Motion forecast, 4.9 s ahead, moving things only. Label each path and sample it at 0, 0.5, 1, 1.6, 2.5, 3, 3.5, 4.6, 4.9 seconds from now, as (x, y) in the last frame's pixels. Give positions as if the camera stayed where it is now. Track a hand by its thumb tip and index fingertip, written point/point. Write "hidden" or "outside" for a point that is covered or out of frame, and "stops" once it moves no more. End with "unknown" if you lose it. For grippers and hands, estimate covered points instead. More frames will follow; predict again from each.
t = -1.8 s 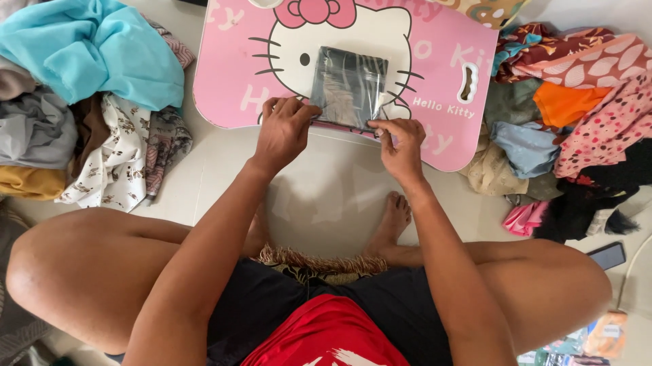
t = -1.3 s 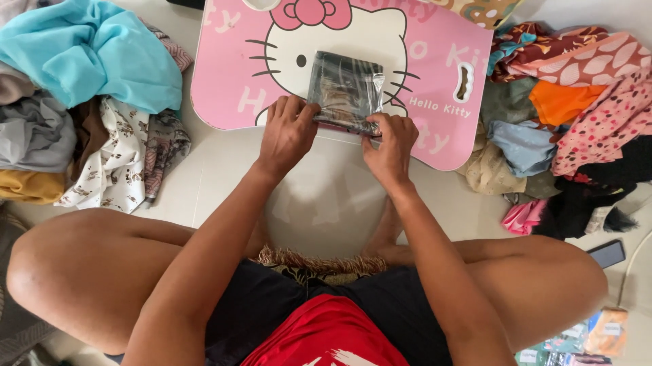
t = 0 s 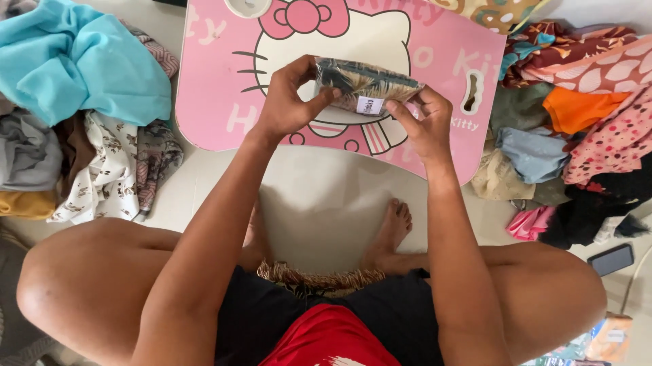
green and tan scarf in labeled plastic packet: (367, 87) (360, 99) (358, 109) (355, 111) (353, 103) (356, 101) (352, 105) (363, 121) (372, 130)
left hand: (333, 95)/(335, 75) (340, 79)/(323, 78) (332, 85)/(307, 76) (361, 101)/(356, 62) (356, 98)/(354, 63) (356, 98)/(353, 62) (352, 99)/(354, 61) (361, 97)/(351, 60) (366, 93)/(322, 39)
right hand: (389, 107)/(393, 94) (394, 92)/(409, 78) (381, 102)/(392, 92) (341, 91)/(360, 60) (343, 89)/(357, 61) (343, 89)/(357, 62) (341, 90)/(357, 62) (361, 81)/(380, 49) (368, 92)/(380, 67)

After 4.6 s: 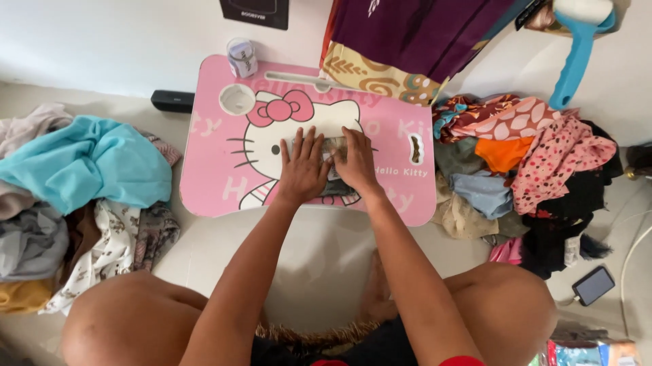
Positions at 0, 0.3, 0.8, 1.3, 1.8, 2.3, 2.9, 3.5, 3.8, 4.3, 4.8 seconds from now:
green and tan scarf in labeled plastic packet: (329, 165) (333, 167) (400, 170) outside outside outside outside outside outside outside hidden
light blue floral scarf: (482, 193) (482, 193) (482, 193) (482, 193) (482, 193) (482, 193) (482, 193) (482, 193) (486, 205) (650, 225) outside
left hand: (331, 160)/(321, 135) (334, 155)/(297, 122) (358, 129)/(349, 128) (526, 207)/(510, 201) (555, 309)/(533, 297) outside (570, 313)/(548, 299) (494, 300)/(478, 323) (444, 291)/(426, 294) (416, 275)/(404, 254) (426, 327)/(433, 300)
right hand: (331, 151)/(342, 127) (337, 157)/(344, 139) (390, 138)/(399, 134) (573, 251)/(597, 239) outside outside outside (449, 268)/(445, 263) (472, 218)/(473, 219) outside (474, 349)/(483, 338)

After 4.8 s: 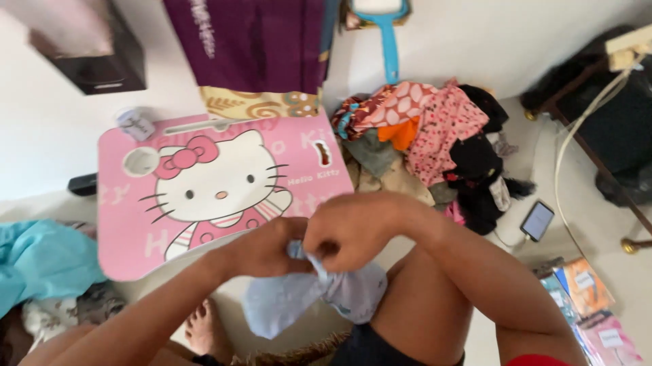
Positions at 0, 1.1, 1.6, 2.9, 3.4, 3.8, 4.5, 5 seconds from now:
light blue floral scarf: (314, 289) (193, 225) (243, 226) (253, 215) (252, 212) (254, 196) (245, 207) (236, 190)
left hand: (311, 273)/(317, 251) (213, 191)/(220, 190) (269, 214)/(269, 203) (278, 200)/(279, 197) (280, 192)/(273, 188) (223, 152)/(219, 152) (189, 185)/(194, 173) (142, 148)/(147, 140)
right hand: (329, 269)/(337, 259) (256, 245)/(253, 210) (273, 212)/(311, 208) (301, 198)/(303, 170) (287, 187)/(298, 192) (353, 189)/(359, 192) (385, 202)/(370, 173) (370, 165)/(369, 165)

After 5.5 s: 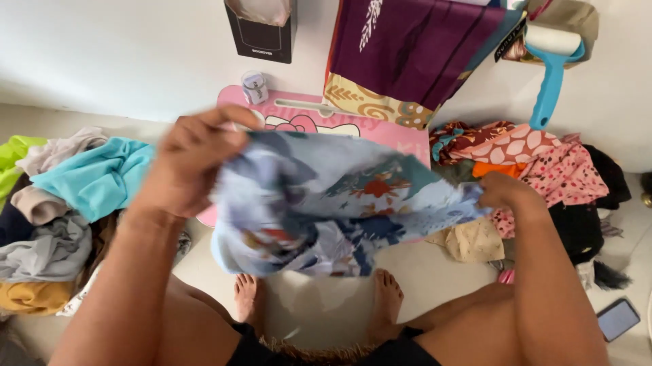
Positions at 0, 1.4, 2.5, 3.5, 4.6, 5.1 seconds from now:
light blue floral scarf: (331, 198) (374, 195) (349, 199) (317, 184) (317, 209) (320, 215)
left hand: (239, 140)/(254, 128) (200, 185)/(197, 190) (316, 135)/(320, 150) (231, 99)/(241, 108) (212, 147)/(204, 137) (235, 153)/(240, 135)
right hand: (485, 207)/(485, 198) (574, 149)/(567, 141) (506, 137)/(505, 138) (393, 159)/(394, 164) (444, 231)/(447, 214) (448, 199)/(451, 190)

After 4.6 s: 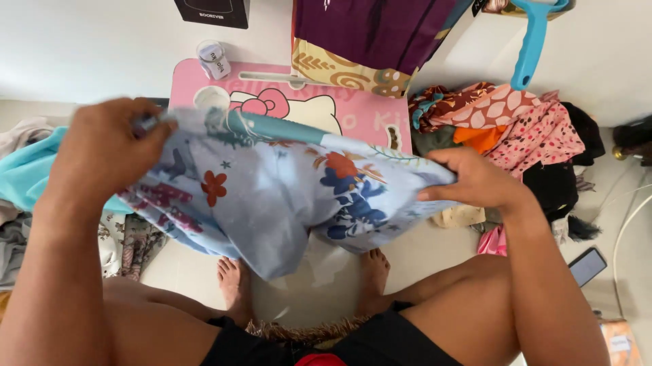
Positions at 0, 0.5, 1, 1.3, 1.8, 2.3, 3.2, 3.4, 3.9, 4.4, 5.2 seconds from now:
light blue floral scarf: (290, 188) (294, 195) (268, 221) (278, 220) (272, 233) (282, 217) (298, 229) (301, 231) (303, 230) (308, 230) (351, 180)
left hand: (164, 129)/(154, 118) (190, 133)/(193, 112) (196, 81)/(225, 61) (200, 106)/(217, 89) (180, 83)/(195, 80) (300, 131)/(292, 109) (337, 187)/(323, 135) (330, 181)/(328, 171) (325, 174)/(326, 170) (325, 175)/(325, 160) (216, 174)/(218, 149)
right hand: (426, 200)/(428, 182) (428, 166)/(431, 157) (424, 273)/(418, 301) (405, 158)/(397, 152) (405, 330)/(397, 337) (330, 200)/(324, 194) (344, 176)/(346, 166) (345, 174)/(343, 166) (355, 171)/(357, 162) (362, 169)/(370, 162) (618, 132)/(626, 126)

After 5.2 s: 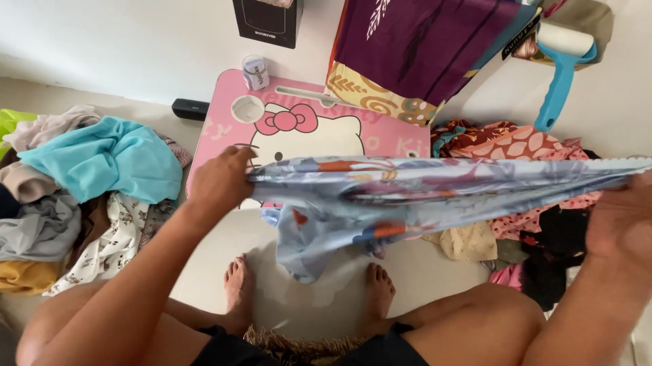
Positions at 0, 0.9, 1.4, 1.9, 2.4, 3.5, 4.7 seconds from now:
light blue floral scarf: (372, 198) (328, 203) (336, 206) (334, 194) (332, 192) (326, 189) (338, 185)
left hand: (244, 179)/(249, 157) (165, 173)/(180, 161) (146, 138)/(156, 120) (149, 112)/(154, 99) (155, 106)/(158, 90) (173, 129)/(168, 99) (133, 82)/(130, 76)
right hand: (635, 179)/(642, 174) (543, 161)/(560, 158) (532, 160)/(543, 150) (531, 165)/(552, 146) (545, 164)/(561, 151) (558, 157)/(572, 149) (559, 173)/(579, 144)

